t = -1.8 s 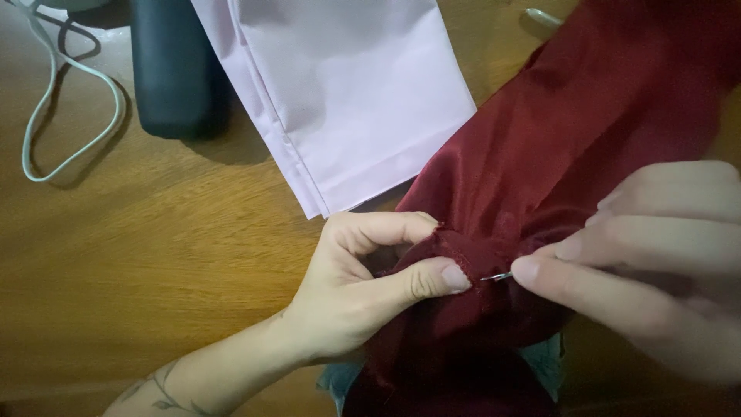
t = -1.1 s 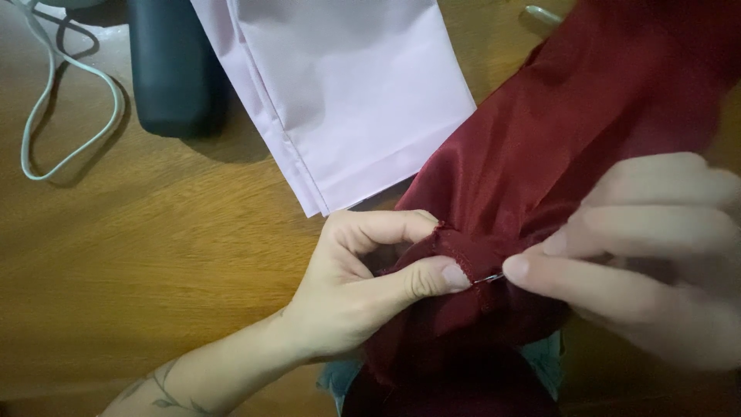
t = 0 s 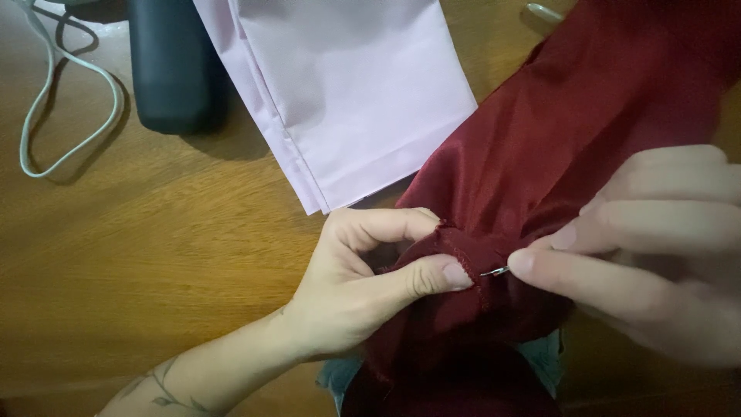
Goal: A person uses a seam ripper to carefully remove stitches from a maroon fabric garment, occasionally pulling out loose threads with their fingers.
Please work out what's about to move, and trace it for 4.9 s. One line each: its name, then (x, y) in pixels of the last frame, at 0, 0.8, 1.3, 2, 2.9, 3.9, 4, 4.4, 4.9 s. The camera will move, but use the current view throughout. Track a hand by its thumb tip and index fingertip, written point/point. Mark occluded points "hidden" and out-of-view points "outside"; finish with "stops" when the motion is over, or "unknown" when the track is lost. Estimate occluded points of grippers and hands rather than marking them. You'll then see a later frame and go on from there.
maroon satin garment: (542, 183) (516, 177) (513, 180) (542, 147) (595, 193) (573, 128) (571, 130) (569, 136) (570, 138)
green-handled seam ripper: (502, 270) (485, 283) (522, 276) hidden outside (523, 260) (523, 260) (500, 274) (496, 279)
left hand: (465, 272)/(465, 270) (470, 275)/(473, 269) (471, 267)/(465, 271) (486, 285)/(482, 283) (459, 258)/(469, 249) (474, 268)/(479, 279) (471, 268)/(475, 281) (479, 276)/(481, 277) (481, 284)/(480, 278)
right hand: (513, 244)/(512, 253) (515, 244)/(493, 257) (537, 254)/(522, 240) (501, 240)/(511, 261) outside (531, 270)/(500, 250) (534, 268)/(498, 253) (531, 255)/(496, 263) (525, 262)/(494, 253)

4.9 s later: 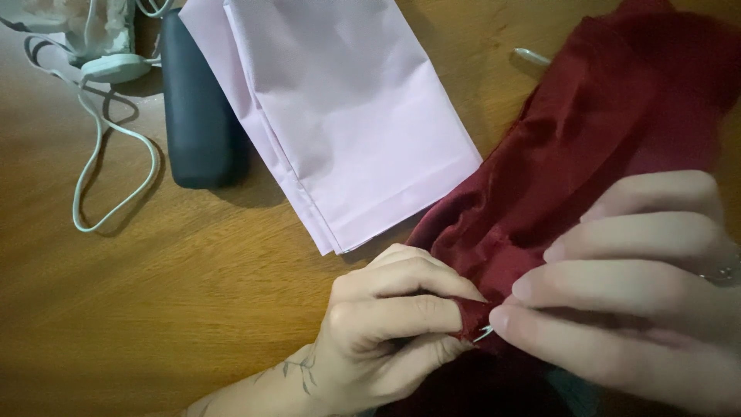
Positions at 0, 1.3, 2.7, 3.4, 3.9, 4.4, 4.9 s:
maroon satin garment: (550, 195) (539, 198) (520, 201) (513, 204) stops
green-handled seam ripper: (490, 330) (505, 321) (501, 346) (501, 296) (495, 311) (492, 316) (482, 322)
left hand: (478, 334)/(478, 326) (463, 341)/(472, 330) (463, 334)/(472, 331) (464, 315)/(474, 309) (464, 321)/(474, 318) (462, 321)/(472, 319) (466, 320)/(468, 314)
right hand: (516, 313)/(486, 306) (508, 303)/(486, 302) (522, 318)/(503, 315) (519, 268)/(501, 267) (498, 280)/(496, 287) (497, 271)/(494, 285) (496, 295)/(478, 295)

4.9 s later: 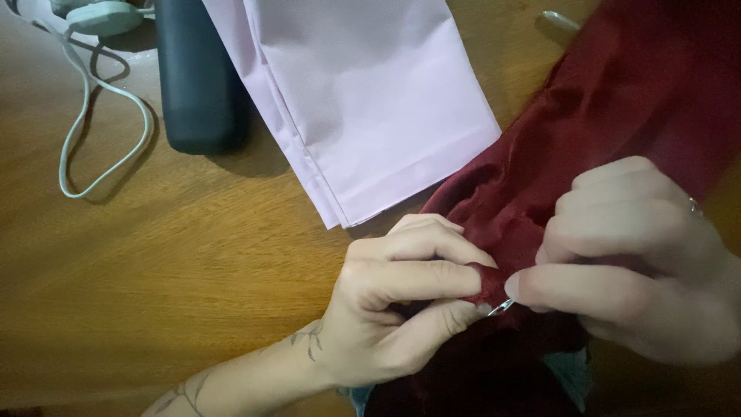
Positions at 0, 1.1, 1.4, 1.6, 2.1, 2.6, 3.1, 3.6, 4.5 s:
maroon satin garment: (550, 180) (559, 187) (559, 187) (556, 185) (544, 172) (549, 189) (551, 191) (550, 192) (538, 163)
green-handled seam ripper: (507, 305) (519, 303) (516, 303) (515, 303) (517, 311) (550, 305) (521, 295) (515, 296) hidden
left hand: (492, 302)/(493, 295) (496, 312)/(496, 310) (497, 310)/(498, 312) (495, 311)/(497, 311) (497, 313)/(493, 313) (490, 293)/(496, 284) (495, 311)/(502, 303) (491, 309)/(498, 301) (496, 301)/(496, 292)
right hand: (523, 277)/(504, 277) (534, 266)/(524, 275) (531, 261)/(520, 268) (525, 285)/(523, 293) (536, 251)/(522, 281) (558, 269)/(553, 273) (532, 262)/(519, 277) (532, 258)/(518, 266) (557, 261)/(564, 271)

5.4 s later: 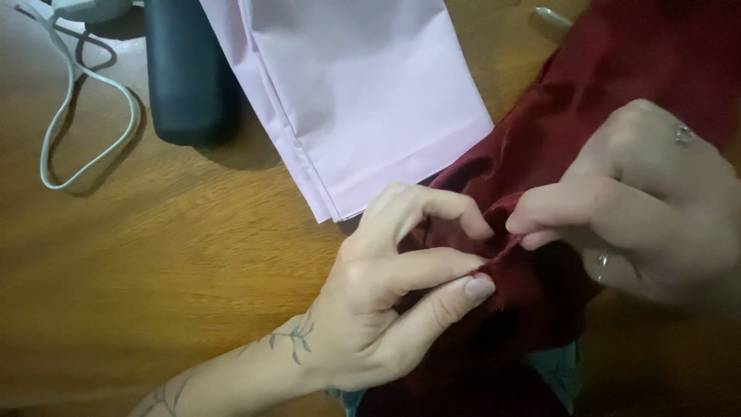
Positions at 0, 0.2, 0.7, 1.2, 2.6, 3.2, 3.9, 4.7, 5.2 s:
maroon satin garment: (542, 164) (556, 165) (549, 216) (530, 185) (577, 250) (554, 219) (516, 216) (487, 232) (487, 234)
green-handled seam ripper: (602, 264) (612, 267) (559, 229) hidden hidden hidden hidden hidden hidden
left hand: (482, 283)/(494, 281) (485, 286)/(490, 290) (500, 308)/(497, 290) (473, 279)/(422, 293) (438, 335)/(454, 315) (420, 276)/(426, 239) (455, 324)/(461, 296) (399, 310)/(393, 315) (434, 313)/(447, 286)
right hand: (521, 220)/(512, 220) (540, 217)/(518, 214) (497, 239)/(481, 209) (547, 265)/(581, 256) (500, 242)/(617, 260) (501, 216)/(486, 245) (457, 304)/(459, 256) (508, 224)/(559, 261) (476, 215)/(494, 212)

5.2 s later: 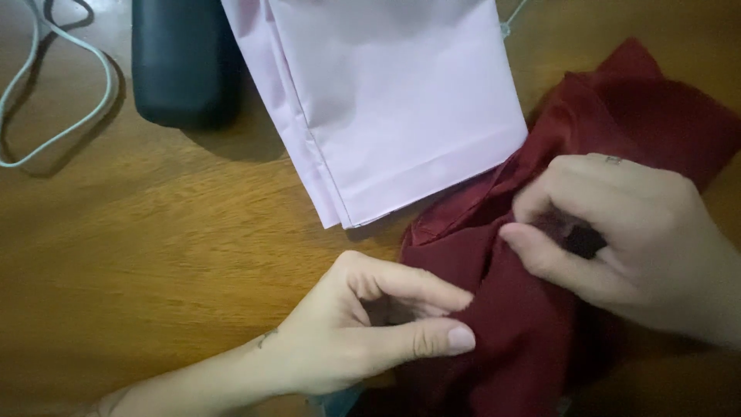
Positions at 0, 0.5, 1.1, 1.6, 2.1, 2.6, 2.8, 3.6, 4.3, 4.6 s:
maroon satin garment: (527, 255) (541, 230) (492, 226) (493, 219) (496, 218) (512, 196) (518, 199) (517, 205) (523, 209) (522, 210)
green-handled seam ripper: hidden hidden (526, 260) (491, 280) (489, 282) (488, 278) (491, 281) (506, 257) (504, 274) (505, 269)
left hand: (464, 345)/(477, 313) (458, 326)/(474, 298) (448, 314)/(462, 271) (457, 319)/(470, 285) (460, 320)/(473, 287) (459, 320)/(468, 283) (462, 319)/(472, 287) (462, 310)/(466, 283) (459, 323)/(466, 288) (460, 324)/(466, 286)
right hand: (509, 231)/(531, 229) (573, 373)/(573, 375) (513, 270)/(506, 266) (503, 270)/(498, 264) (501, 262)/(496, 264) (502, 271)/(490, 268) (505, 275)/(491, 277) (490, 281)/(481, 256) (515, 265)/(499, 270) (511, 262)/(493, 272)

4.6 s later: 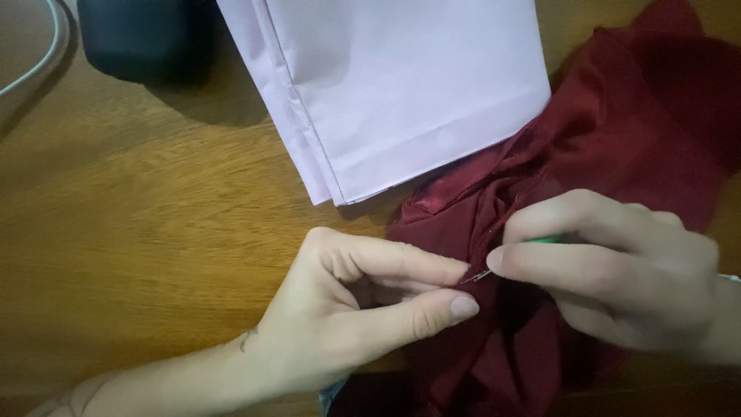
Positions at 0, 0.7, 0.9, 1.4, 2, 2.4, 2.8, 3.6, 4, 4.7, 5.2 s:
maroon satin garment: (542, 188) (501, 223) (506, 216) (551, 187) (552, 188) (552, 190) (553, 192) (547, 187) (506, 215) (539, 222) (537, 223)
green-handled seam ripper: (515, 255) (506, 258) (503, 259) (497, 262) (490, 261) (483, 266) (484, 265) (478, 271) (501, 247) (533, 355) (551, 325)
left hand: (463, 316)/(472, 274) (466, 313)/(477, 278) (463, 305)/(474, 269) (463, 302)/(470, 268) (462, 305)/(472, 267) (461, 308)/(471, 267) (463, 310)/(471, 265) (467, 308)/(475, 274) (469, 315)/(477, 280) (476, 318)/(484, 310) (480, 335)/(477, 308)
right hand: (522, 246)/(502, 257) (532, 226)/(517, 236) (538, 228)/(523, 230) (528, 258)/(516, 242) (525, 244)/(508, 246) (517, 251)/(501, 251) (520, 247)/(500, 248) (507, 261)/(493, 256) (529, 242)/(513, 237) (518, 299)/(469, 300) (516, 295)/(518, 297)

